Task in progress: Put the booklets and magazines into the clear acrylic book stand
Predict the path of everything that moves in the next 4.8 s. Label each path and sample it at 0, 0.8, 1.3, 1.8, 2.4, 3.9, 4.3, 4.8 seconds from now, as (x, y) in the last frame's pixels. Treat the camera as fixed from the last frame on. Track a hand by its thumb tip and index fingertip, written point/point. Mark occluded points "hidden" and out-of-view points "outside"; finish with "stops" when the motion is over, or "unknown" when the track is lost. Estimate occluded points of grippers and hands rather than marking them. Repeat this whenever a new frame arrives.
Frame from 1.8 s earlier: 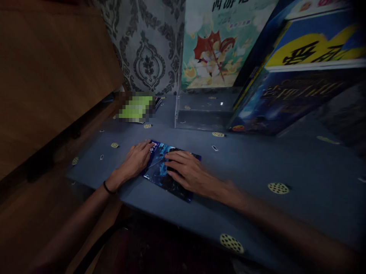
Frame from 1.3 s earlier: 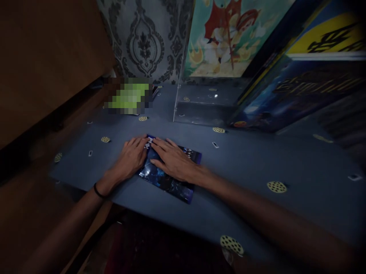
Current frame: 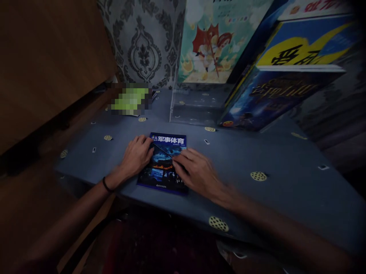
dark blue military sports magazine: (165, 161) (166, 161) (162, 161) (161, 163) (164, 161) (160, 160) (158, 157) (167, 155)
left hand: (152, 147)/(153, 144) (155, 143)/(157, 139) (156, 142)/(159, 137) (166, 138)/(165, 139) (174, 140)/(186, 138) (181, 162)/(181, 145) (181, 153)/(175, 148) (186, 145)/(181, 147)
right hand: (173, 161)/(169, 163) (164, 146)/(159, 136) (186, 146)/(178, 139) (193, 138)/(185, 131) (197, 135)/(188, 129) (195, 137)/(187, 135) stops

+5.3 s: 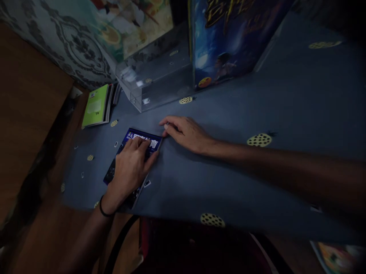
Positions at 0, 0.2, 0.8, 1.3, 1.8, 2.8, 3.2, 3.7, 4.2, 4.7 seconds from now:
dark blue military sports magazine: (134, 164) (135, 164) (131, 162) (129, 159) (130, 159) (126, 161) (126, 161) (126, 163) (128, 163) (123, 162)
left hand: (155, 148)/(152, 142) (133, 161)/(144, 148) (129, 172)/(130, 159) (143, 189)/(146, 174) (135, 181)/(139, 187) (139, 199)/(149, 188) (139, 199)/(148, 187) (147, 201)/(150, 186) (116, 166)/(110, 152) (105, 157)/(112, 150)
right hand: (164, 125)/(156, 127) (165, 127)/(156, 129) (154, 146)/(140, 134) (153, 151)/(137, 142) (153, 148)/(142, 141) (147, 206)/(134, 184) (136, 153)/(130, 141) (139, 144)/(132, 136) (137, 186)/(134, 155) (136, 180)/(132, 144)

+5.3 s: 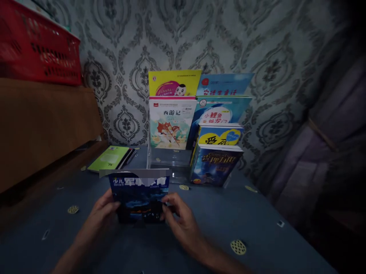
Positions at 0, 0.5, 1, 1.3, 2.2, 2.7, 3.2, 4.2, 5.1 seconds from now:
dark blue military sports magazine: (141, 198) (146, 222) (143, 215) (141, 216) (138, 206) (154, 182) (160, 181) (171, 131) (169, 142)
left hand: (123, 200)/(125, 189) (134, 211)/(132, 212) (129, 210)/(133, 209) (130, 215)/(137, 215) (117, 201)/(122, 201) (141, 188)/(136, 191) (147, 186)/(150, 181) (152, 141)/(156, 137) (152, 144)/(154, 136)
right hand: (164, 205)/(159, 204) (171, 226)/(169, 237) (165, 225)/(161, 226) (165, 225)/(159, 226) (166, 225)/(158, 216) (176, 200)/(171, 196) (180, 192)/(177, 191) (183, 142)/(183, 141) (178, 151)/(175, 149)

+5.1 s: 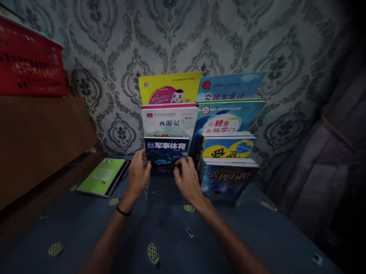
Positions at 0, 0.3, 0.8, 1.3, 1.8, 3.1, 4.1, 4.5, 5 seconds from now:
dark blue military sports magazine: (166, 156) (165, 155) (165, 155) (165, 156) (165, 155) (166, 155) (166, 164) (167, 167) (167, 167)
left hand: (147, 160)/(149, 151) (147, 159)/(148, 152) (148, 159)/(146, 145) (148, 159)/(144, 143) (150, 162)/(148, 144) (149, 162)/(148, 147) (145, 167)/(146, 156) (127, 182)/(129, 172) (109, 196)/(102, 184)
right hand: (178, 166)/(174, 165) (177, 166)/(174, 162) (178, 165)/(177, 163) (178, 166)/(176, 163) (178, 166)/(176, 162) (176, 167)/(176, 162) (172, 175)/(169, 172) (163, 214)/(157, 213) (160, 237)/(152, 241)

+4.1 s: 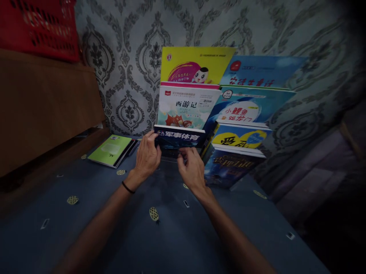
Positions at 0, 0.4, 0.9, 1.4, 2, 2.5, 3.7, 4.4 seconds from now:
lime green booklet with illustrated front: (110, 150) (110, 150) (106, 152) (100, 166) (116, 209) (123, 213) (135, 213) (136, 216)
left hand: (156, 145)/(158, 134) (136, 157)/(138, 148) (118, 167)/(111, 156) (96, 182)/(104, 175) (125, 198)/(129, 190) (116, 195)/(111, 185) (107, 195)/(117, 187) (100, 204)/(119, 194)
right hand: (180, 154)/(177, 152) (169, 186)/(163, 184) (163, 203)/(156, 205) (162, 204)/(156, 207) (159, 206)/(154, 204) (144, 234)/(138, 223) (144, 214)/(142, 208) (146, 206)/(143, 195)

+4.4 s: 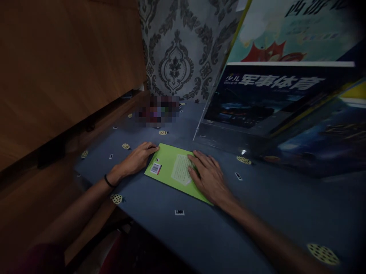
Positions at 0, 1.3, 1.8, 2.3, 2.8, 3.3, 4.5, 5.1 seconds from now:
lime green booklet with illustrated front: (179, 171) (182, 171) (189, 170) (193, 169) (195, 169) (195, 170) (194, 171) (187, 169)
left hand: (147, 154)/(163, 150) (143, 175)/(151, 175) (170, 154)/(173, 149) (179, 158)/(191, 154) (194, 160)/(213, 158) (199, 163)/(217, 165) (183, 196)/(199, 193) (172, 184)/(184, 175)
right hand: (190, 166)/(186, 157) (194, 168)/(190, 159) (214, 185)/(206, 173) (212, 188)/(209, 175) (212, 187)/(209, 176) (228, 180)/(216, 173) (216, 193)/(204, 181) (207, 201)/(201, 180)

